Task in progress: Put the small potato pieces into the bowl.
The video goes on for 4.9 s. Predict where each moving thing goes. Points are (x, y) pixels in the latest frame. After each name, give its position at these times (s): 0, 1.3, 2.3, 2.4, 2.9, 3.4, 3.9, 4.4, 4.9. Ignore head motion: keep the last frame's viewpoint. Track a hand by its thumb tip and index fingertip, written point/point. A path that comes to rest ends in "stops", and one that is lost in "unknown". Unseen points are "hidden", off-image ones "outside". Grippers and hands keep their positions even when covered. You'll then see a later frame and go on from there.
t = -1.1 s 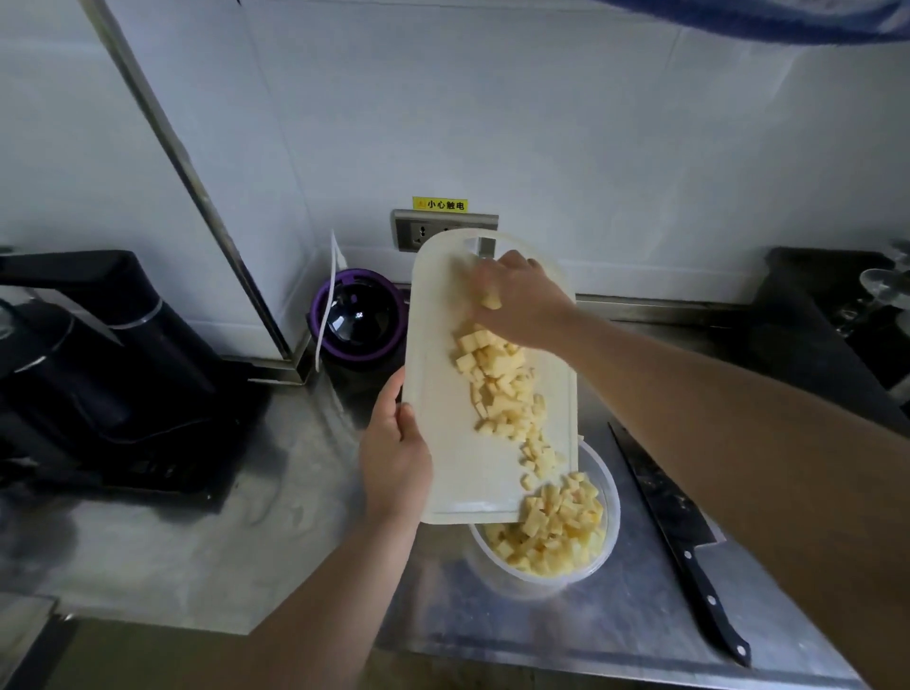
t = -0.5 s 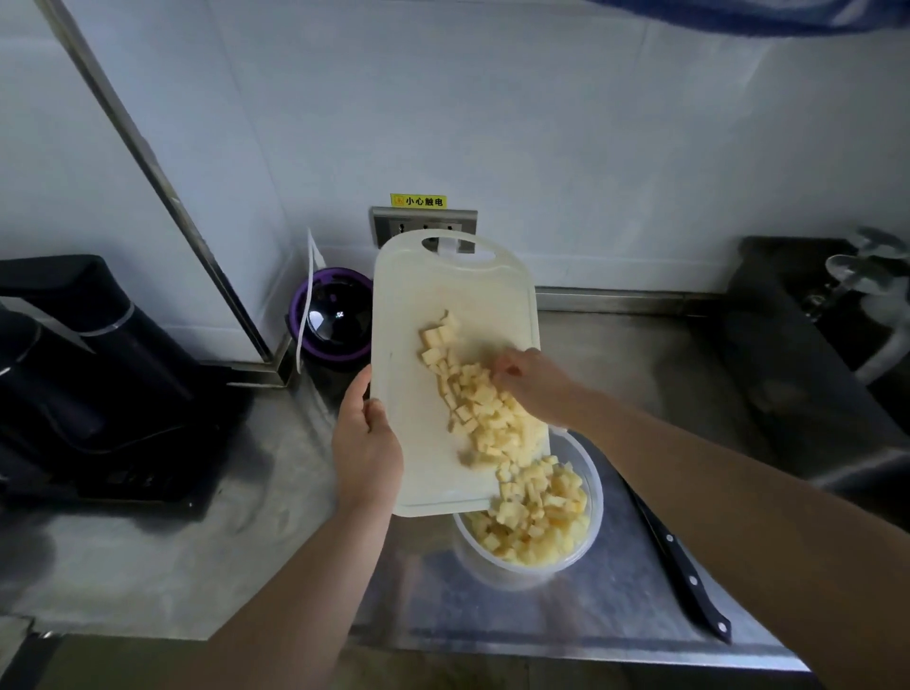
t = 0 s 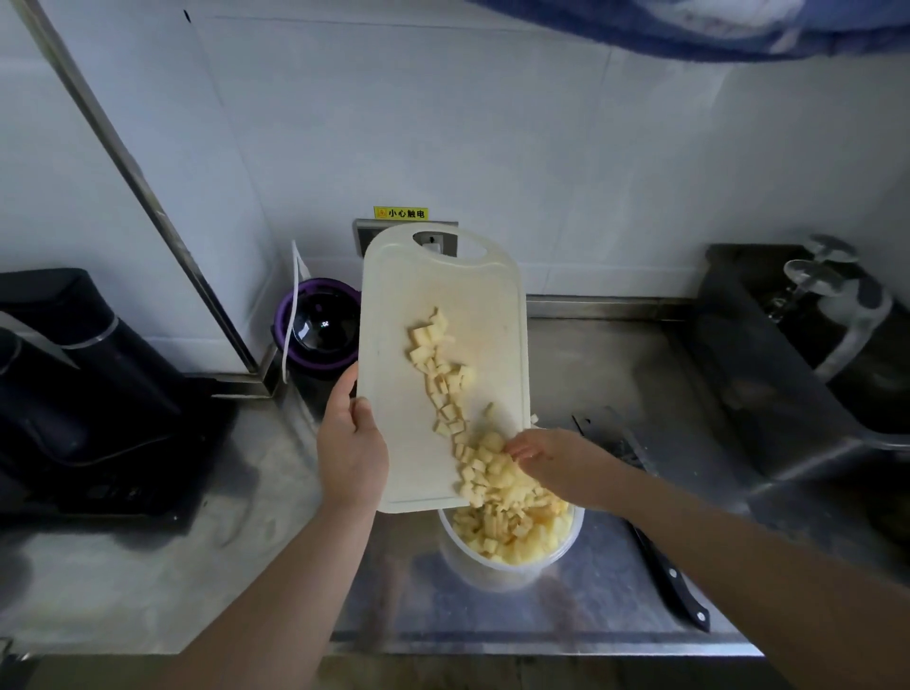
cream plastic cutting board: (444, 370) (469, 357) (489, 347) (484, 344) (468, 331) (468, 321) (445, 324) (318, 363) (234, 474)
pile of diced potato: (486, 462) (511, 495) (511, 525) (507, 528) (513, 520) stops
left hand: (355, 398)/(359, 359) (375, 392)/(383, 350) (386, 388)/(395, 343) (382, 385)/(389, 340) (359, 376)/(364, 326) (356, 368)/(361, 319) (331, 376)/(333, 325) (197, 467)/(187, 405) (80, 590)/(78, 524)
right hand: (520, 452)/(499, 449) (471, 326)/(467, 315) (443, 422)/(436, 408) (450, 453)/(446, 444) (531, 420)/(522, 412) (554, 414)/(524, 405) (557, 458)/(520, 448) (442, 580)/(431, 562) (426, 599)/(428, 565)

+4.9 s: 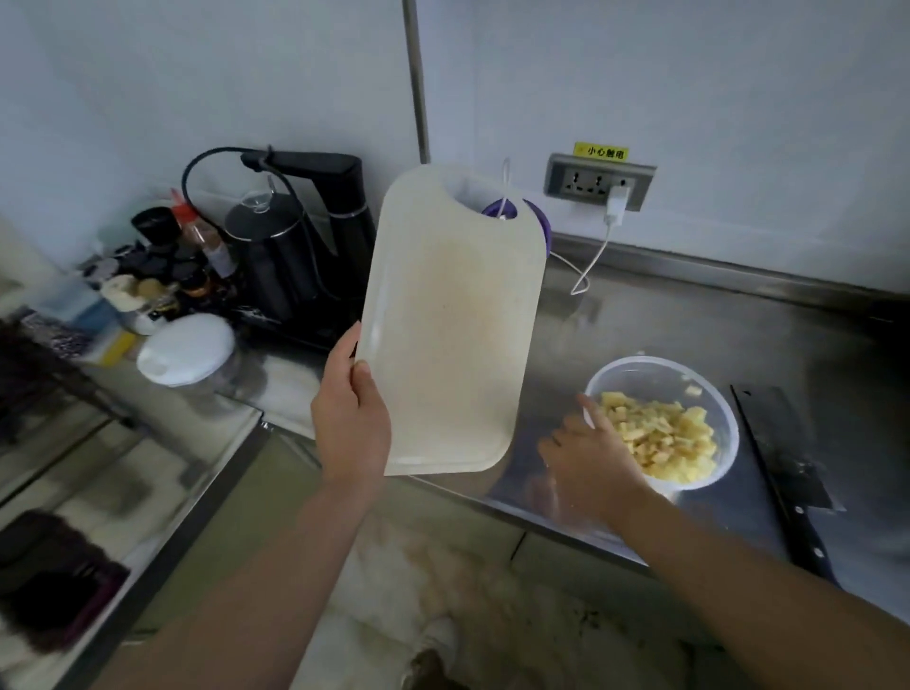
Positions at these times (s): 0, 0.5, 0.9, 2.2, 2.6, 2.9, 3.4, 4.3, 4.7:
cream plastic cutting board: (448, 324) (501, 367) (523, 402) (582, 454) (580, 452) (610, 454) (589, 462) stops
clear plastic bowl: (661, 424) (659, 426) (744, 383) (541, 396) (534, 392) (535, 384) (555, 386) (547, 400) (554, 393)
pile of diced potato: (660, 435) (654, 439) (732, 398) (545, 411) (535, 404) (539, 396) (555, 398) (544, 419) (555, 403)
left hand: (352, 364)/(355, 322) (408, 382)/(417, 344) (439, 394)/(451, 364) (487, 405)/(501, 377) (480, 392)/(493, 367) (486, 384)/(498, 360) (499, 387)/(510, 362) (491, 398)/(504, 375) (501, 399)/(511, 379)
right hand: (560, 484)/(565, 461) (729, 464)/(735, 455) (804, 446)/(782, 417) (663, 486)/(684, 467) (651, 482)/(670, 461) (679, 462)/(680, 446) (679, 382)/(667, 358) (574, 372)/(562, 373) (813, 531)/(850, 510)

